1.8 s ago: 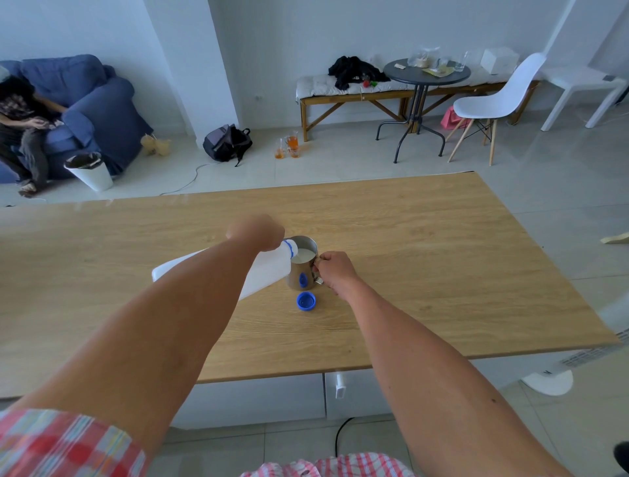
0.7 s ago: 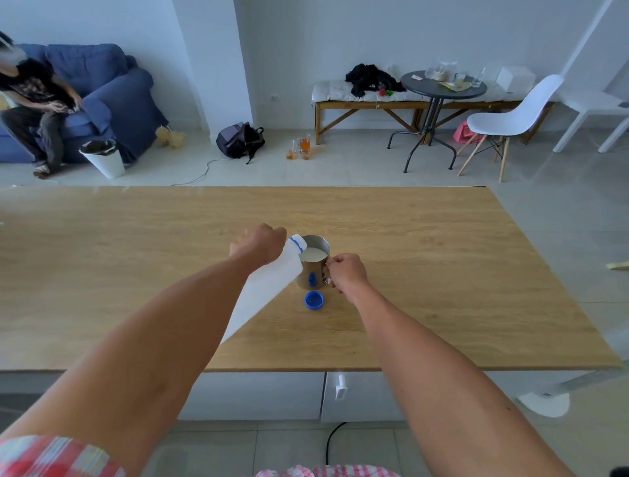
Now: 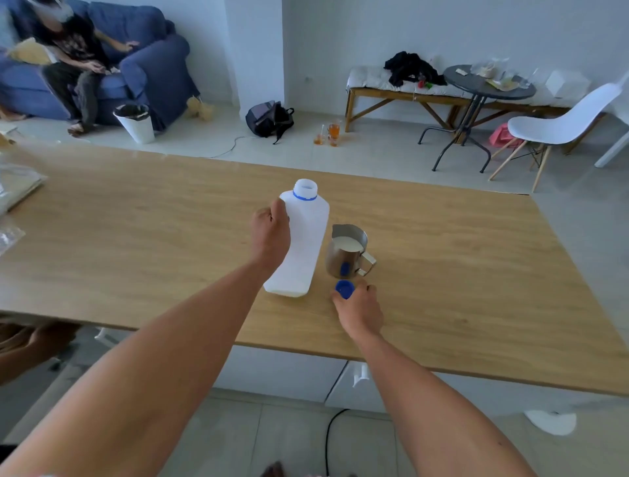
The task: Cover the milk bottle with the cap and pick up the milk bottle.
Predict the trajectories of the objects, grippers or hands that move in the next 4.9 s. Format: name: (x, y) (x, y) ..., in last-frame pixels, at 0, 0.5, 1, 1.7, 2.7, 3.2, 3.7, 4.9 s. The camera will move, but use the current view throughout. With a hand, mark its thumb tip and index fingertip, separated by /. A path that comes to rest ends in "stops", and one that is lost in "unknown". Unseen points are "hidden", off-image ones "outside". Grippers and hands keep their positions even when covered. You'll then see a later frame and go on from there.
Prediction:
blue bottle cap: (345, 288) (346, 286) (310, 192) (294, 197) (294, 200) (296, 199) (290, 196) (294, 185)
left hand: (278, 207)/(276, 231) (271, 218)/(271, 236) (271, 219)/(270, 240) (271, 220)/(269, 237) (271, 224)/(270, 240) (269, 225)/(271, 241) (266, 224)/(273, 239) (263, 217)/(258, 233)
right hand: (336, 289)/(354, 287) (338, 283)/(345, 277) (299, 198)/(318, 192) (286, 201)/(291, 198) (292, 203)/(300, 203) (287, 202)/(295, 206) (281, 195)/(300, 195) (312, 258)/(298, 261)

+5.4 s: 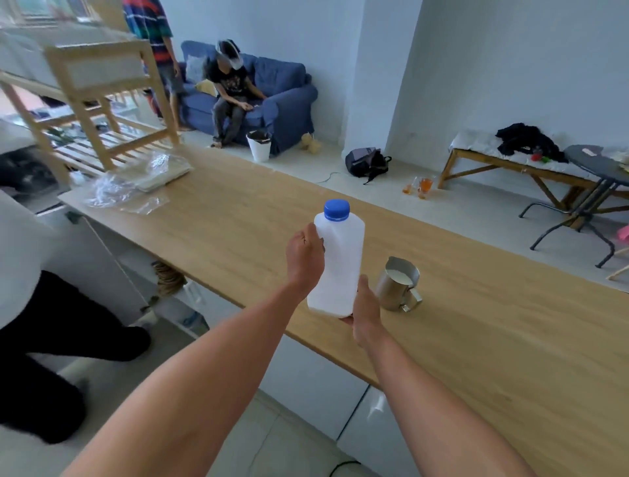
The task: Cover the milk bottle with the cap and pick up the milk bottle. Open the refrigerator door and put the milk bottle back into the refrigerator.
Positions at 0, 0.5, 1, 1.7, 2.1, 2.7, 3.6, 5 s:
white plastic milk bottle: (336, 263) (225, 304) outside hidden hidden hidden hidden hidden
blue bottle cap: (336, 208) (203, 245) outside hidden hidden hidden hidden hidden
left hand: (311, 234)/(309, 247) (179, 282)/(196, 306) outside unknown
right hand: (358, 281)/(343, 286) (256, 309)/(244, 320) outside unknown

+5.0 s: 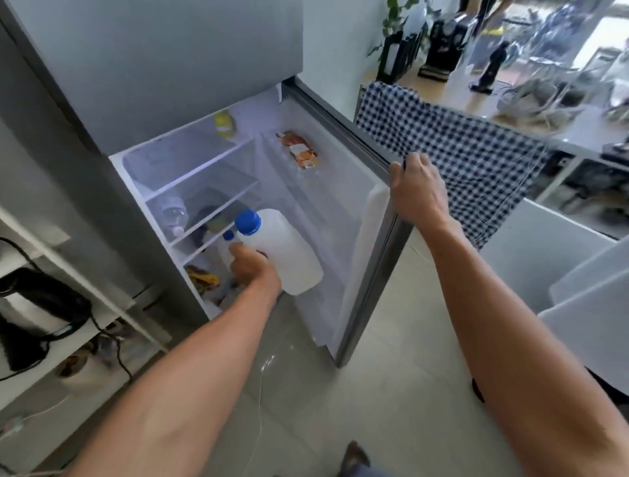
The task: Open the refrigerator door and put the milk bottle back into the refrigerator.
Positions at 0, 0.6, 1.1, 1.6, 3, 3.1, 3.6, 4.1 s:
white plastic milk bottle: (281, 252) (322, 247) (342, 248) (341, 256) hidden hidden hidden hidden
blue bottle cap: (248, 222) (295, 226) (339, 219) (344, 223) hidden hidden hidden hidden
gray lower refrigerator door: (339, 221) (349, 199) (350, 196) (345, 204) (267, 221) (271, 211) (271, 209) (265, 208)
left hand: (238, 241)/(256, 238) (289, 245)/(303, 240) (328, 245)/(338, 247) (322, 245)/(327, 253) (139, 174)/(118, 168) (166, 172)/(136, 162) (185, 175)/(150, 159) (180, 176)/(145, 158)
right hand: (399, 162)/(404, 168) (416, 156)/(414, 153) (420, 156)/(418, 153) (408, 160)/(409, 155) (231, 170)/(226, 144) (226, 171)/(221, 143) (218, 166)/(202, 132) (216, 170)/(199, 134)

